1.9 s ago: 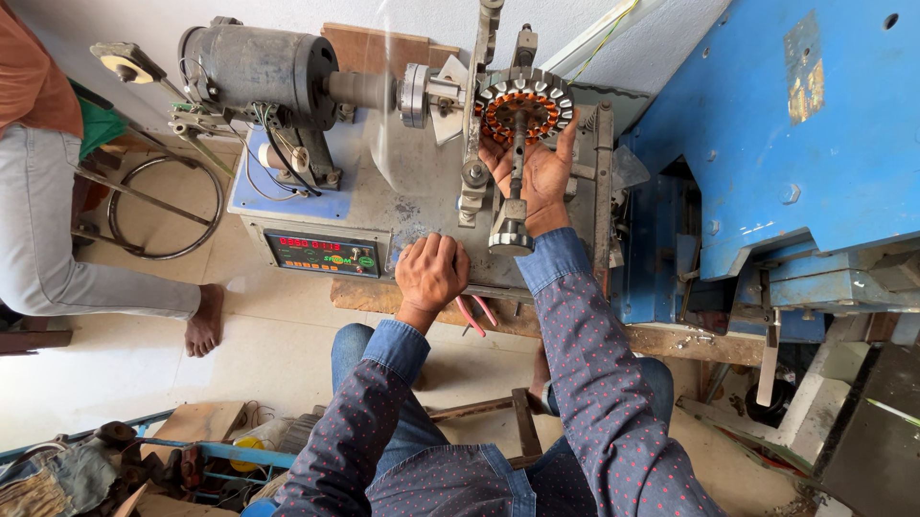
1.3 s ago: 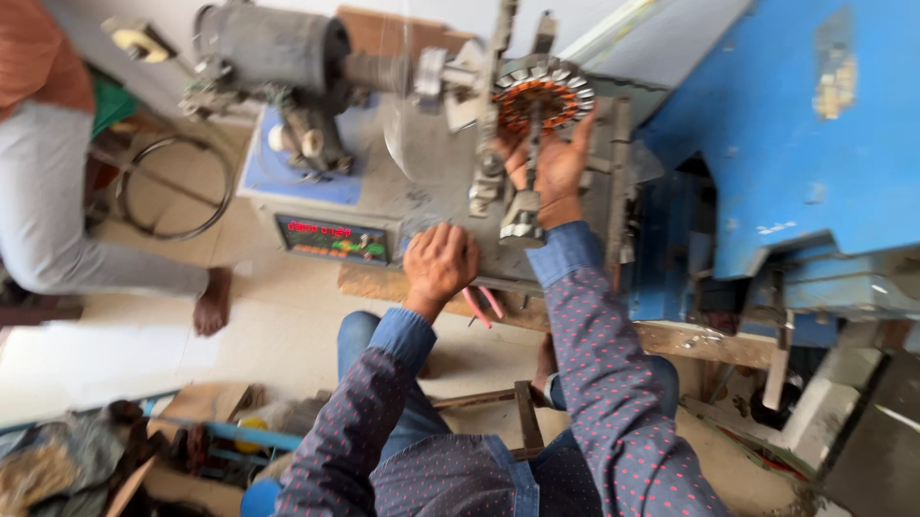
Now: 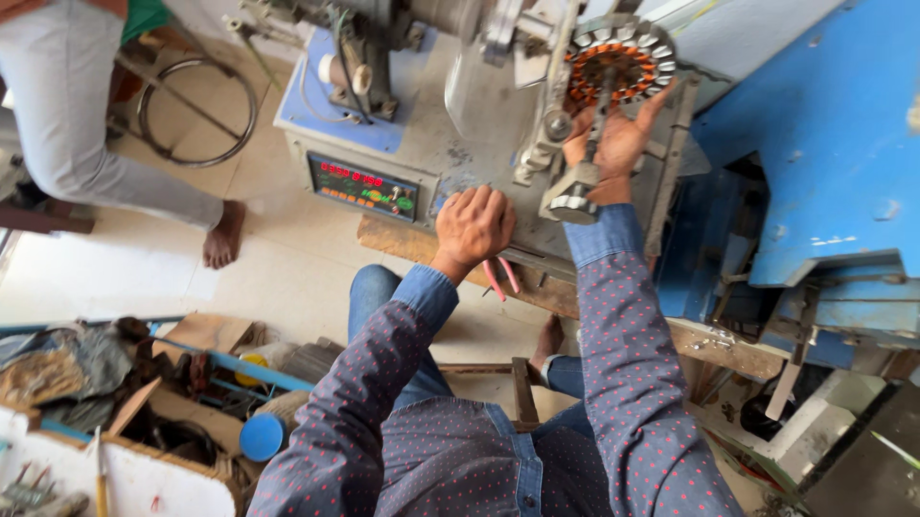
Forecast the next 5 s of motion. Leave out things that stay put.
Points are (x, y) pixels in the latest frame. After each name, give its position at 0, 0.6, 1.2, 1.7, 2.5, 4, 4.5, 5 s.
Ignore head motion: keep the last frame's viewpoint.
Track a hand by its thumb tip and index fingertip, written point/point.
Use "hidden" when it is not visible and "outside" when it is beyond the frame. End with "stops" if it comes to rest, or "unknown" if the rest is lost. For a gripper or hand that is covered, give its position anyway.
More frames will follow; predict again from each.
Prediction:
right hand: (673, 89)/(602, 67) (665, 93)/(584, 63) (661, 94)/(584, 61) (665, 96)/(581, 66) (665, 91)/(596, 72) (666, 93)/(606, 65) (667, 91)/(608, 59) (669, 92)/(613, 62)

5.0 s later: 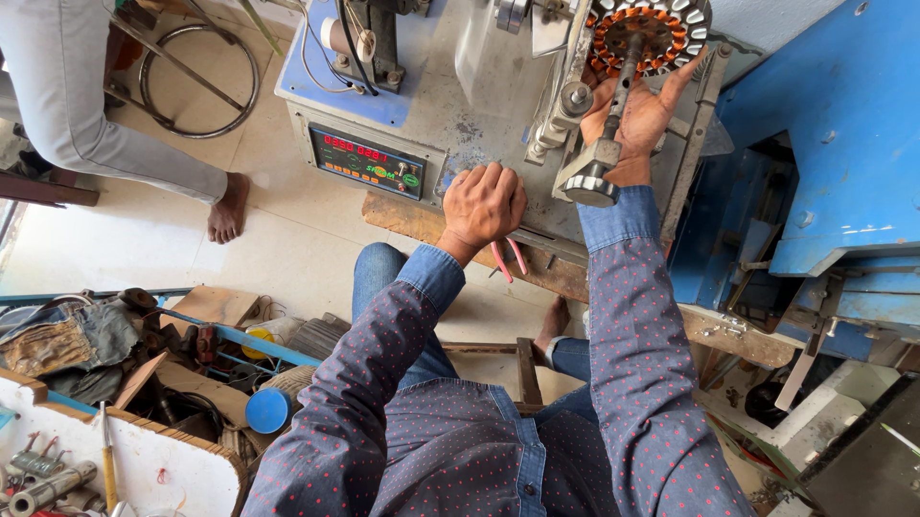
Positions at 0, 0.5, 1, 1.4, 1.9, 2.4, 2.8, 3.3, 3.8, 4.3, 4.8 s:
round stator with copper windings: (644, 29) (644, 30) (643, 32) (647, 29) (648, 29) (647, 29) (647, 30) (648, 32) (642, 35) (629, 30) (625, 27)
bent metal winding arm: hidden hidden hidden hidden hidden hidden hidden (488, 5) (488, 5) (488, 5) outside
left hand: (519, 181)/(507, 189) (520, 179)/(507, 189) (519, 179)/(508, 189) (520, 179)/(507, 188) (520, 177)/(507, 188) (520, 178)/(507, 189) (521, 179)/(508, 188) (521, 178)/(508, 188) (521, 180)/(509, 190) (519, 121)/(521, 58) (515, 118)/(528, 55)
right hand: (696, 64)/(636, 31) (694, 66)/(632, 30) (695, 64)/(637, 28) (694, 63)/(639, 26) (695, 64)/(637, 25) (694, 63)/(642, 23) (699, 63)/(636, 26) (700, 60)/(639, 24) (698, 63)/(617, 46) (694, 59)/(607, 22) (691, 58)/(599, 25)

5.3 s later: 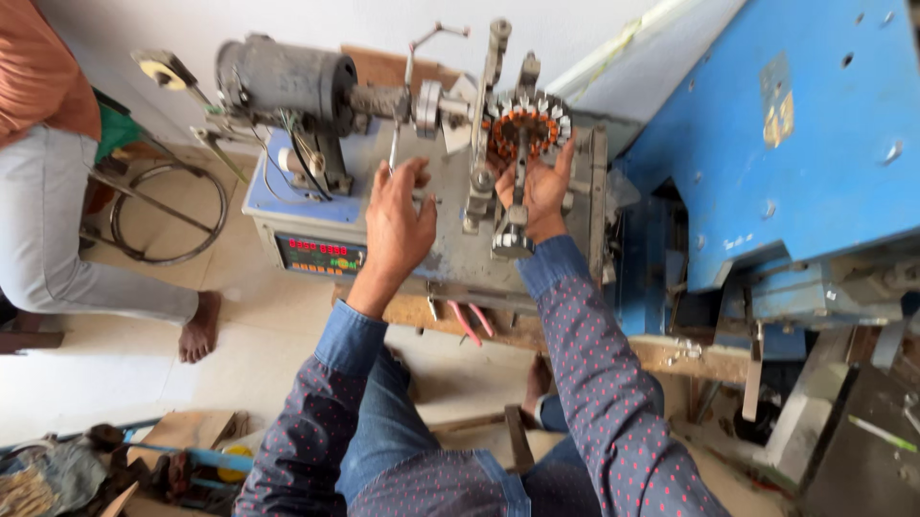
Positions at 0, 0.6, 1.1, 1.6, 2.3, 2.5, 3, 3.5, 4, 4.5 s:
left hand: (427, 198)/(424, 161) (448, 1)/outside (451, 164)/(442, 152) (462, 188)/(466, 166) (462, 181)/(466, 156) (454, 184)/(453, 151) (457, 186)/(460, 141) (459, 189)/(466, 153) (442, 200)/(449, 159) (447, 149)/(446, 118)
right hand: (577, 135)/(509, 125) (578, 137)/(512, 121) (579, 138)/(508, 126) (579, 138)/(504, 135) (494, 159)/(502, 151) (488, 160)/(499, 152) (482, 164)/(497, 163) (477, 160)/(504, 164) (486, 162)/(501, 166) (496, 164)/(501, 164)

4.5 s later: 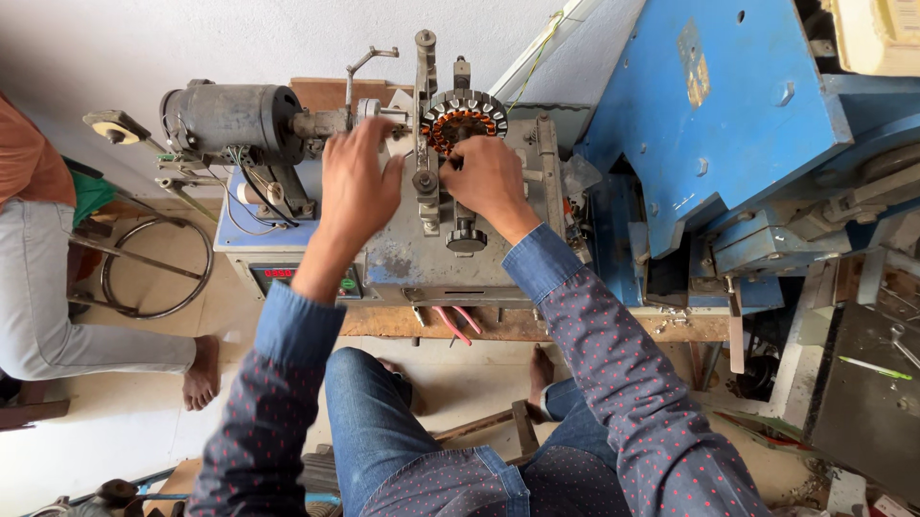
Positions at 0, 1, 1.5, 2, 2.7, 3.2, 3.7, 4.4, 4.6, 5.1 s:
left hand: (394, 158)/(388, 129) (431, 168)/(437, 83) (430, 161)/(428, 111) unknown
right hand: (446, 166)/(452, 165) (445, 170)/(449, 170) (530, 253)/(548, 241) (534, 269)/(546, 261) (546, 265)/(547, 264) (556, 266)/(560, 270) (559, 266)/(562, 270) (559, 265)/(565, 271) (559, 265)/(564, 271) (554, 265)/(557, 270)

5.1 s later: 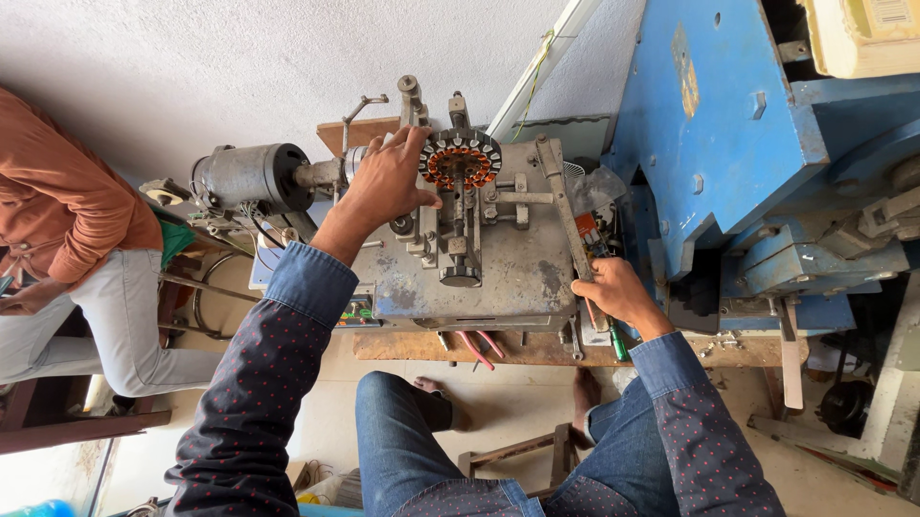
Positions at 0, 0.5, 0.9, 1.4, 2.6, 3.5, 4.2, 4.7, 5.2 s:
left hand: (437, 205)/(422, 132) (441, 206)/(424, 132) (440, 208)/(424, 134) (440, 209)/(423, 132) (446, 209)/(430, 127) (441, 206)/(415, 109) stops
right hand: (575, 287)/(580, 291) (577, 287)/(583, 292) (577, 287)/(582, 291) (576, 288)/(582, 292) (541, 222)/(543, 202) (500, 138)/(457, 151) (490, 134)/(453, 149) stops

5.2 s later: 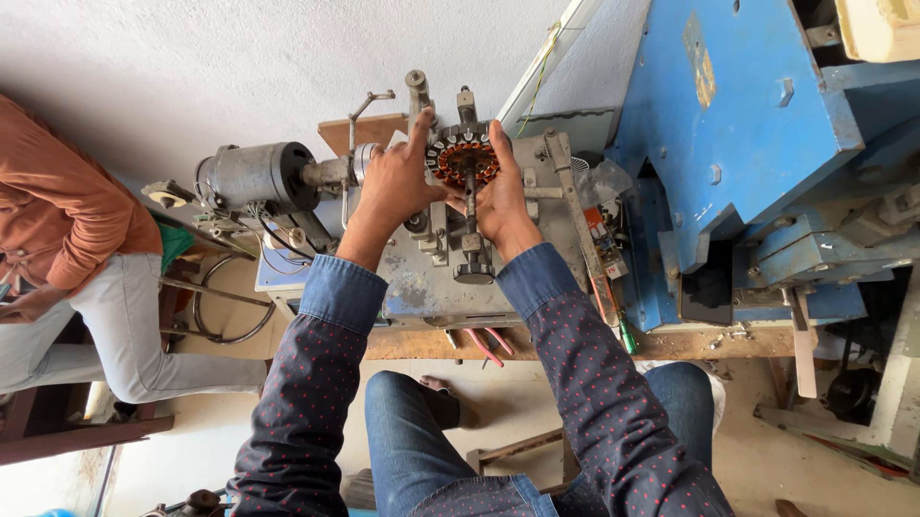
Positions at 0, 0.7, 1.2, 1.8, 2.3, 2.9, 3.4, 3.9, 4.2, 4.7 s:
round metal clamp knob: (473, 274) (473, 274) (483, 296) (489, 312) (486, 305) (490, 310) (499, 320) (501, 324) (493, 312) (482, 298)
left hand: (450, 200)/(422, 105) (448, 204)/(424, 108) (459, 219)/(416, 119) (468, 228)/(427, 152) (468, 229)/(438, 169) (466, 225)/(439, 174) (452, 209)/(456, 165) (453, 209)/(455, 164) (467, 226)/(455, 167) (467, 227)/(449, 166)
right hand: (503, 128)/(457, 147) (503, 283)/(472, 306) (528, 317)/(493, 332) (533, 325)/(506, 341) (522, 331)/(499, 345) (530, 331)/(506, 348) (536, 342)/(515, 359) (525, 352)/(522, 358) (501, 345)/(516, 341) (510, 323)/(501, 330)

